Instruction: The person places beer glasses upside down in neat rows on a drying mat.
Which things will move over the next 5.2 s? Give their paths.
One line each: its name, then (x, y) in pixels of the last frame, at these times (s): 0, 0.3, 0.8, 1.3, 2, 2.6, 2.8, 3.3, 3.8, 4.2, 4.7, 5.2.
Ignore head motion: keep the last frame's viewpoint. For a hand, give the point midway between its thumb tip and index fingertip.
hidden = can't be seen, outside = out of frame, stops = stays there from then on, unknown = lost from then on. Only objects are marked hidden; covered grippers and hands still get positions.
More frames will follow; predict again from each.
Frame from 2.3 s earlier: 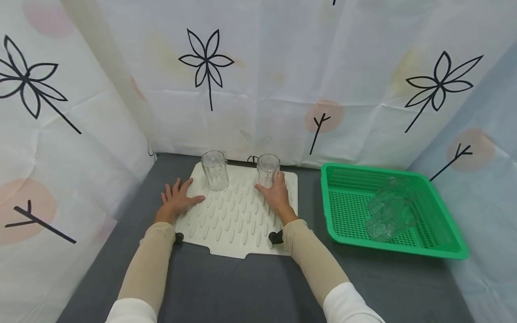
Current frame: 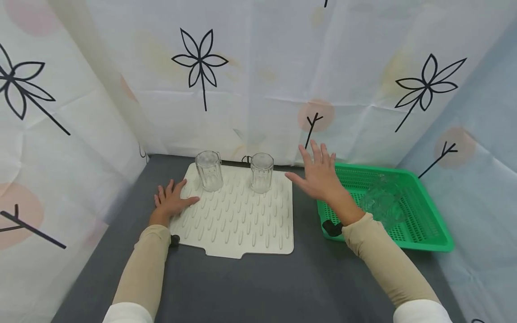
clear glass beer mug: (377, 192) (377, 192) (377, 192) (377, 192) (377, 192) (377, 193) (378, 193) (379, 184) (375, 169) (361, 160) (349, 156) (333, 159)
right hand: (294, 160) (315, 157) (341, 158) (366, 165) (380, 176) (377, 182) (377, 182) (376, 172) (372, 157) (367, 149) (359, 146) (346, 151)

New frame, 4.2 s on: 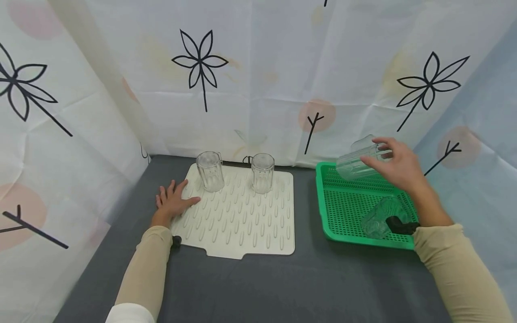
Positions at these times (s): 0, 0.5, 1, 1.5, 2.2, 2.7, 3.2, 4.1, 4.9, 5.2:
clear glass beer mug: (361, 161) (349, 157) (332, 160) (316, 163) (293, 177) (268, 187) (240, 197) (219, 214) (210, 210) (209, 210)
left hand: (190, 189) (190, 189) (190, 189) (190, 189) (189, 189) (189, 189) (189, 190) (185, 186) (174, 177) (185, 182)
right hand: (368, 149) (360, 146) (347, 151) (332, 153) (311, 170) (284, 181) (254, 194) (232, 208) (224, 205) (223, 205)

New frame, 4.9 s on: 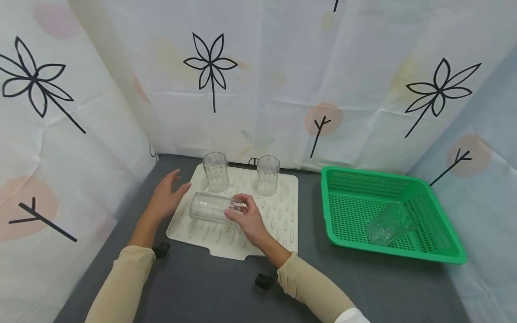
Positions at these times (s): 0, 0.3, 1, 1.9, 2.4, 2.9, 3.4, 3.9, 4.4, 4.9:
clear glass beer mug: (216, 209) (215, 209) (214, 208) (215, 212) (214, 210) (214, 210) (213, 210) (210, 208) (205, 208) (203, 211)
left hand: (181, 175) (191, 181) (200, 200) (199, 202) (203, 200) (184, 189) (185, 192) stops
right hand: (229, 205) (228, 204) (227, 204) (219, 216) (216, 214) (217, 214) (215, 215) (208, 213) (201, 213) (202, 215)

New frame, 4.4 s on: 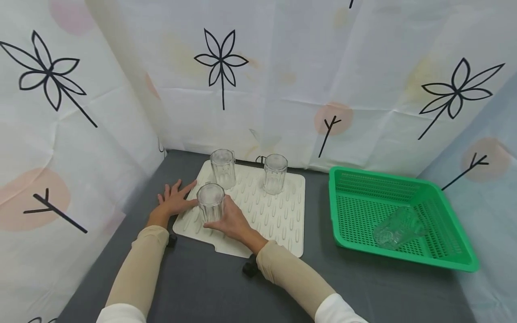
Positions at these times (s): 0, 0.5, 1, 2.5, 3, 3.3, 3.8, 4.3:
right hand: (208, 210) (208, 212) (208, 212) (233, 198) (253, 191) (273, 182) (308, 180) (348, 178)

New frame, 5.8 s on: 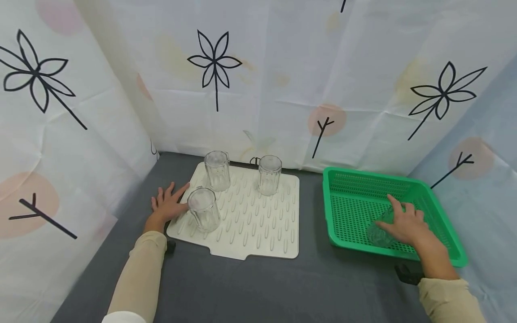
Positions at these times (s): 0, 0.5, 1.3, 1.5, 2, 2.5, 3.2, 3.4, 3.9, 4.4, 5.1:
clear glass beer mug: (389, 226) (388, 226) (374, 201) (372, 195) (361, 187) (338, 188) (306, 194) (298, 195) (282, 200) (271, 204) (266, 206)
left hand: (189, 192) (188, 192) (189, 193) (188, 192) (189, 192) (189, 192) (188, 192) (189, 192) (189, 192) (188, 192) (184, 160)
right hand: (385, 209) (383, 217) (379, 194) (380, 190) (374, 184) (351, 186) (318, 191) (310, 193) (290, 198) (279, 202) (272, 206)

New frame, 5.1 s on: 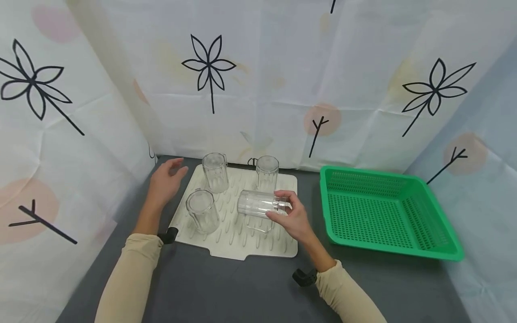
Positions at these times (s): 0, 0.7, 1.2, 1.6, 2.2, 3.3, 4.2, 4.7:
left hand: (182, 163) (239, 175) (251, 191) (252, 199) (252, 204) (239, 192) (184, 181) (186, 195)
right hand: (270, 205) (269, 206) (269, 206) (269, 203) (264, 209) (255, 214) (258, 212) (259, 216)

